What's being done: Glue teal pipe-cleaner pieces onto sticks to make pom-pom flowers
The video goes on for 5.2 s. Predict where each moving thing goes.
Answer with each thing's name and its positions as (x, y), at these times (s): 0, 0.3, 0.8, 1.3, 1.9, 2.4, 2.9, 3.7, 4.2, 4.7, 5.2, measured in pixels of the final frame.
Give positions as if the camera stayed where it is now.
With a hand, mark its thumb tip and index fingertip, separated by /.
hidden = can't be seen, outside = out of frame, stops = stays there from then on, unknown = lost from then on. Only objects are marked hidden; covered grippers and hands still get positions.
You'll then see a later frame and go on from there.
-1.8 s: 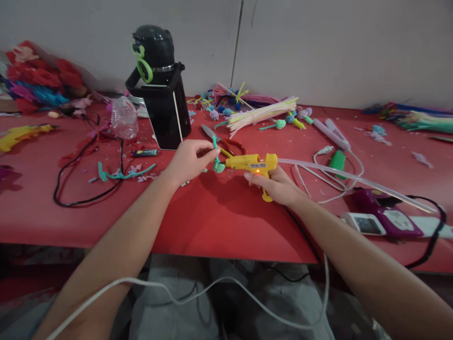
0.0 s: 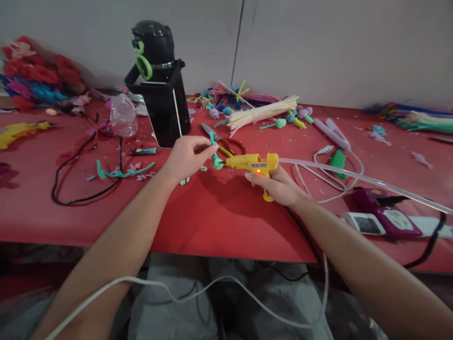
teal pipe-cleaner flower with stem: (216, 159) (209, 151) (203, 148) (196, 142) (187, 134) (208, 149) (219, 160) (223, 167) (223, 168) (221, 167) (220, 164)
yellow hot glue gun: (258, 165) (264, 161) (284, 151) stops
small teal pipe-cleaner piece: hidden hidden hidden hidden hidden (234, 159) (233, 157) (233, 157) (227, 163) (224, 165) (228, 163)
left hand: (219, 148)/(213, 157) (210, 139)/(205, 149) (204, 137)/(199, 147) unknown
right hand: (245, 174)/(249, 180) (252, 169)/(253, 171) (274, 163)/(297, 174) (209, 180)/(205, 186) (196, 166)/(194, 166) (234, 160)/(232, 159) (234, 158)/(240, 157) (235, 157)/(241, 158) (229, 164)/(228, 168) (228, 166)/(225, 170) (230, 163)/(228, 167)

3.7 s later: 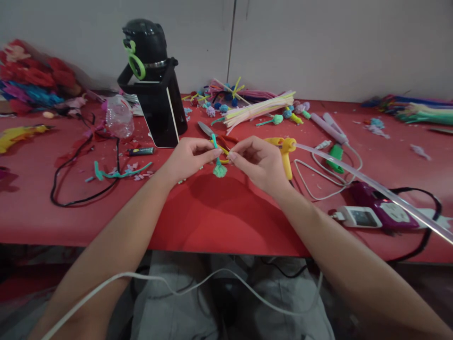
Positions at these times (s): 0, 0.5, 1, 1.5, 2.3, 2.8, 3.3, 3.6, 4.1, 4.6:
teal pipe-cleaner flower with stem: (219, 165) (218, 166) (217, 165) (216, 162) (217, 163) (217, 163) (211, 157) (210, 157) (208, 158) (214, 162)
yellow hot glue gun: (283, 145) (283, 145) (283, 145) (283, 145) (283, 145) (283, 145) (283, 145) (283, 145) (267, 157) (255, 166)
small teal pipe-cleaner piece: (228, 155) (222, 160) (220, 163) (223, 161) (220, 162) (220, 163) hidden hidden hidden hidden
left hand: (226, 153)/(216, 161) (227, 153)/(216, 161) (225, 151)/(215, 159) (224, 148)/(215, 155) (227, 151)/(215, 159) (225, 149)/(216, 158) (219, 146)/(209, 153) (214, 145)/(211, 142) (212, 147)/(209, 146) (220, 150)/(210, 154)
right hand: (229, 154)/(235, 156) (224, 162)/(223, 166) (223, 164)/(220, 168) (224, 161)/(223, 165) (223, 163)/(224, 167) (222, 163)/(222, 168) (246, 173)/(270, 190) (273, 166)/(293, 172) (250, 164)/(251, 166) (239, 175)/(238, 174)

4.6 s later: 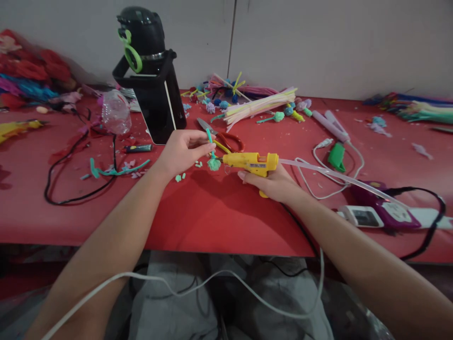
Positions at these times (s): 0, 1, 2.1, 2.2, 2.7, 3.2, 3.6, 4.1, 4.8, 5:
teal pipe-cleaner flower with stem: (213, 160) (213, 159) (204, 150) (204, 150) (196, 144) (192, 141) (197, 145) (209, 156) (216, 161) (216, 161)
yellow hot glue gun: (256, 164) (255, 163) (281, 146) stops
left hand: (220, 147)/(209, 151) (216, 146)/(211, 149) (206, 136)/(202, 133) (205, 137)/(202, 134) (199, 132)/(195, 130) (191, 127)/(187, 128) (199, 133)/(196, 131) (213, 146)/(209, 146) (219, 149)/(215, 150) (220, 149)/(215, 150)
right hand: (239, 173)/(238, 173) (239, 173)/(236, 170) (265, 164)/(280, 165) (267, 165)/(285, 167) (217, 186)/(214, 189) (187, 179)/(186, 181) (228, 164)/(222, 163) (230, 162)/(230, 165) (226, 161)/(230, 164) (226, 161)/(233, 165)

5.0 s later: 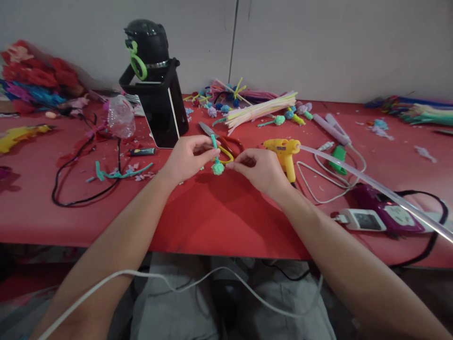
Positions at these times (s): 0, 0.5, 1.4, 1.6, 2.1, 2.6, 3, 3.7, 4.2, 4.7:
teal pipe-cleaner flower with stem: (217, 164) (217, 165) (218, 166) (219, 166) (220, 164) (220, 165) (220, 164) (221, 156) (223, 158) (210, 154)
left hand: (221, 153)/(217, 154) (221, 155)/(218, 156) (223, 155)/(216, 156) (224, 155)/(215, 156) (223, 154)/(215, 155) (224, 155)/(216, 156) (225, 154)/(217, 154) (222, 147)/(214, 146) (224, 151)/(217, 149) (209, 145)/(208, 142)
right hand: (227, 165)/(234, 168) (230, 167)/(228, 166) (229, 170)/(224, 171) (230, 170)/(224, 173) (230, 167)/(228, 169) (230, 167)/(229, 170) (228, 166)/(225, 172) (226, 155)/(236, 160) (224, 159)/(238, 162) (262, 174)/(283, 190)

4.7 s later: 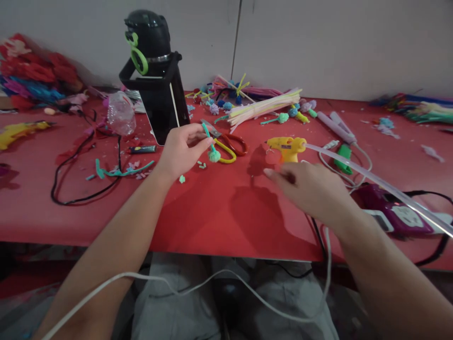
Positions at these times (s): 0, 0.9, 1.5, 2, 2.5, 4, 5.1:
teal pipe-cleaner flower with stem: (213, 151) (213, 154) (215, 157) (214, 157) (213, 155) (195, 144) (203, 147)
yellow hot glue gun: (287, 146) (258, 159) (256, 161) (256, 161) (256, 161) (284, 146) (284, 146)
left hand: (212, 142)/(211, 139) (213, 143)/(216, 122) (215, 146)/(218, 124) (215, 146)/(219, 124) (214, 142)/(216, 123) (192, 133)/(192, 112) (201, 136)/(201, 117)
right hand: (266, 173)/(288, 189) (244, 167)/(250, 180) (242, 168)/(251, 182) (242, 168)/(246, 178) (242, 170)/(250, 180) (180, 183)/(187, 181) (232, 161)/(225, 161)

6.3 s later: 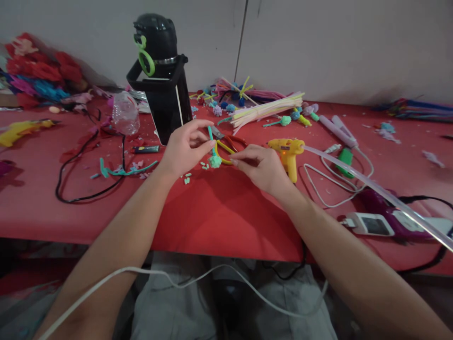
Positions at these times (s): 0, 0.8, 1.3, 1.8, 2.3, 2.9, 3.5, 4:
left hand: (213, 145)/(215, 129) (211, 145)/(207, 137) (214, 145)/(211, 135) (220, 150)/(211, 140) (221, 151)/(213, 140) (220, 149)/(212, 139) (218, 148)/(212, 138) (217, 142)/(209, 134)

